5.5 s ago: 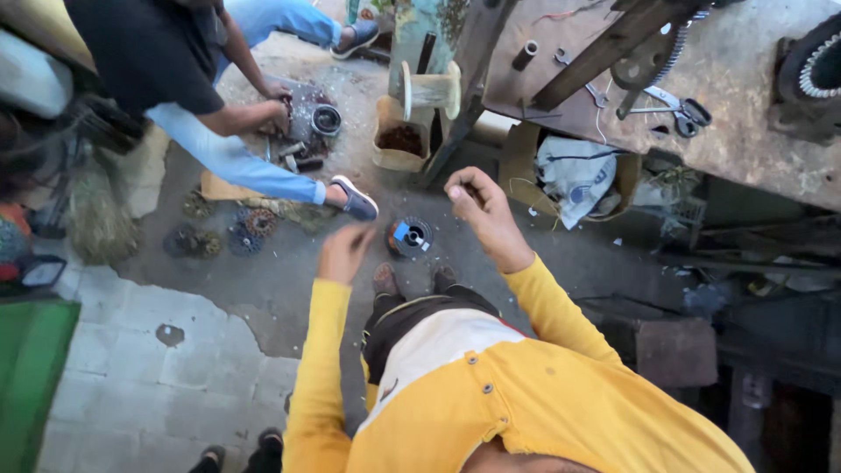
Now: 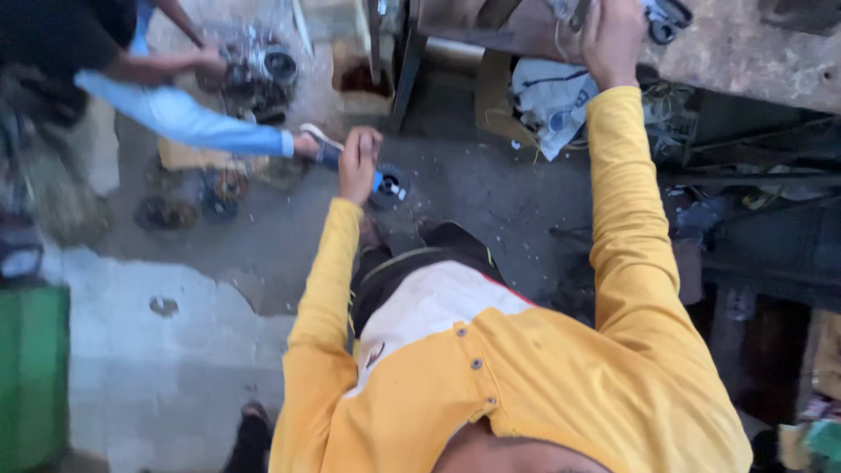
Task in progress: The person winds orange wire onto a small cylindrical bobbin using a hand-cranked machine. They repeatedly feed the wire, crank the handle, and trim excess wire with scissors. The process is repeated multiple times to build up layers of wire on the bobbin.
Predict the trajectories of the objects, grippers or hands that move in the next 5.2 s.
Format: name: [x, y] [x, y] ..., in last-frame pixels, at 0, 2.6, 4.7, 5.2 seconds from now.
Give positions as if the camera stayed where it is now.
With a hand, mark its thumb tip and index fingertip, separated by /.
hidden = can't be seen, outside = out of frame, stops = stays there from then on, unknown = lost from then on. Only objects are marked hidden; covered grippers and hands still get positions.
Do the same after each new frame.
metal crank handle: [585, 13] outside [555, 10] hidden
orange copper wire: [372, 137] [309, 123] [336, 43] [353, 62]
left hand: [367, 132]/[376, 138] [307, 125]/[312, 120] [339, 41]/[345, 43] [364, 74]/[357, 51]
right hand: [593, 8]/[592, 4] outside [542, 15]/[564, 2] unknown

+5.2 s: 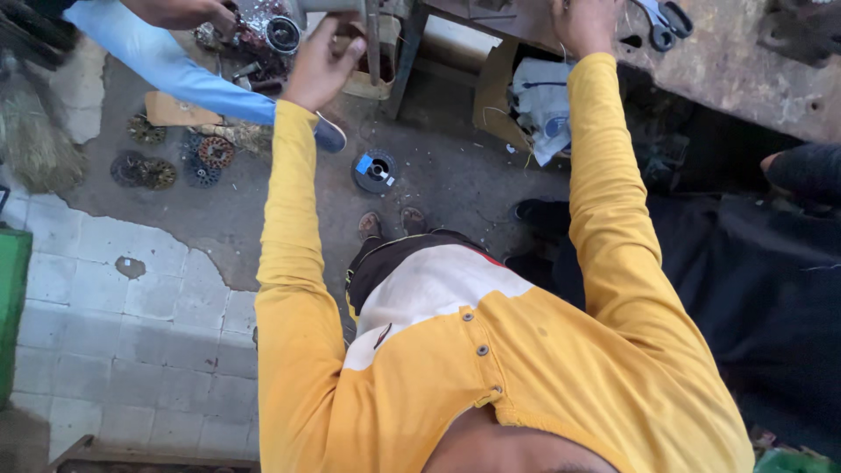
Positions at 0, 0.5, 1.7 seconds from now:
orange copper wire: [350, 29] [335, 64] [321, 87]
left hand: [360, 43]/[355, 17] [349, 78]/[334, 54] [332, 98]/[329, 91]

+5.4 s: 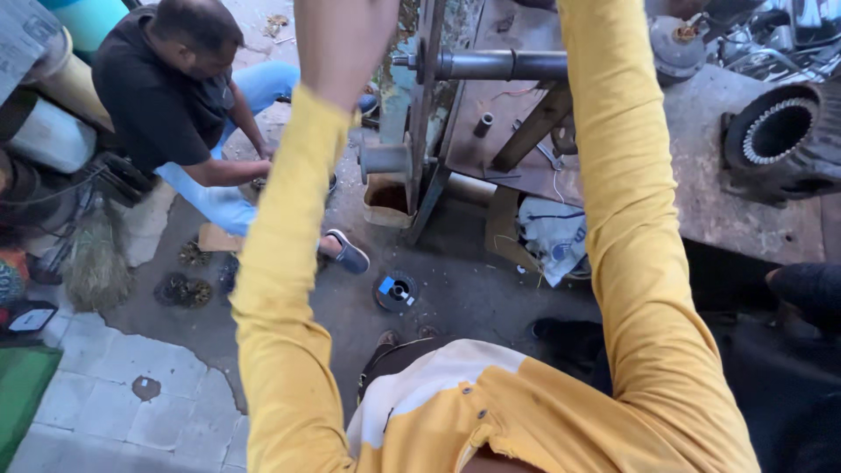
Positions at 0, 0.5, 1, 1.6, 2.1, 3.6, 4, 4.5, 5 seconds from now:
metal crank handle: hidden hidden hidden [546, 130] [549, 133] [563, 140] [635, 27] [558, 149] [594, 51]
winding arm with cylindrical bobbins: hidden hidden [394, 129] [387, 137] hidden [397, 132] [418, 123] [389, 98] hidden
orange copper wire: hidden [396, 196] [384, 224] [380, 220] [381, 224] [379, 230] [383, 239] stops

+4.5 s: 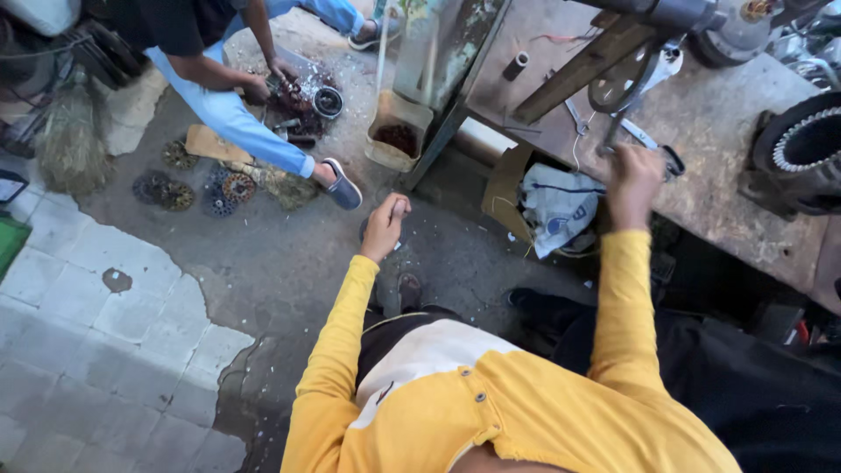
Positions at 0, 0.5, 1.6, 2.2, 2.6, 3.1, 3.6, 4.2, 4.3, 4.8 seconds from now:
metal crank handle: [611, 145] [680, 41] [620, 148] [608, 116] [757, 54] [616, 148] [667, 66] [707, 19] [668, 71] [747, 5]
winding arm with cylindrical bobbins: [434, 46] hidden [440, 62] [446, 24] [465, 69] [443, 53] [466, 72] [466, 72] [465, 60] [469, 64]
orange copper wire: [402, 201] [403, 203] [434, 59] [403, 214] [472, 69] [446, 39] [459, 52] [460, 59] [473, 54] [466, 51]
left hand: [403, 201]/[405, 205] [404, 205]/[407, 209] [404, 210]/[408, 216] [405, 216]/[407, 221] [406, 217]/[409, 222] [405, 212]/[407, 216] [408, 218]/[409, 221] stops
right hand: [614, 156]/[616, 149] outside [623, 162]/[626, 158] [607, 108]/[615, 96] [742, 85]/[740, 73] [621, 158]/[623, 150] [650, 39]/[667, 14] [712, 8]/outside [683, 41]/[665, 31] [738, 31]/[735, 22]

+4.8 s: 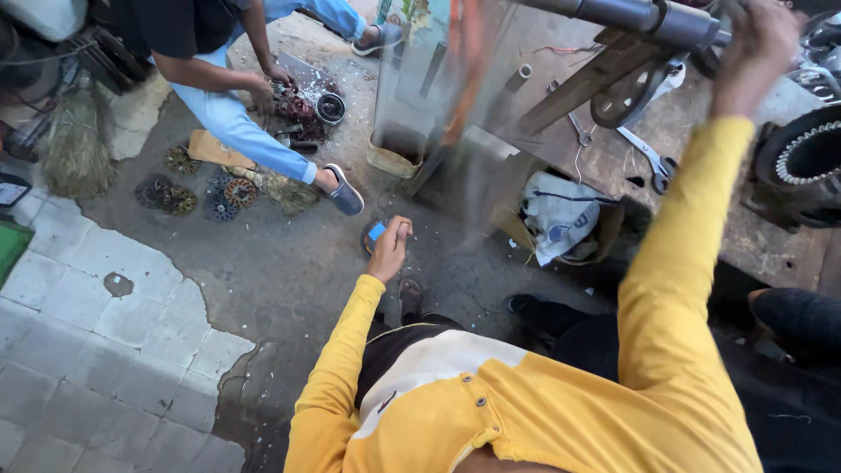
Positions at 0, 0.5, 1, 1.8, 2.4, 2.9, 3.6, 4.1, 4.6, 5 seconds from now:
metal crank handle: [738, 16] [670, 152] [610, 125] [606, 144] [611, 123] [725, 25] [733, 27] [625, 160] [670, 65] [634, 168]
winding arm with cylindrical bobbins: [467, 72] [444, 72] [493, 41] [468, 55] [475, 68] [451, 82] [470, 81] [455, 98] [445, 58] [499, 35]
orange copper wire: [464, 59] [438, 59] [407, 230] [471, 55] [476, 62] [448, 67] [469, 68] [446, 79] [442, 50] [405, 224]
right hand: [730, 40]/[727, 32] [676, 154]/[674, 150] [602, 112]/[614, 106] [607, 157]/[612, 145] [613, 110]/[613, 97] [716, 26]/[707, 11] [727, 42]/[725, 28] [633, 171]/[634, 162] [665, 36]/[659, 25] [646, 172]/[644, 164]

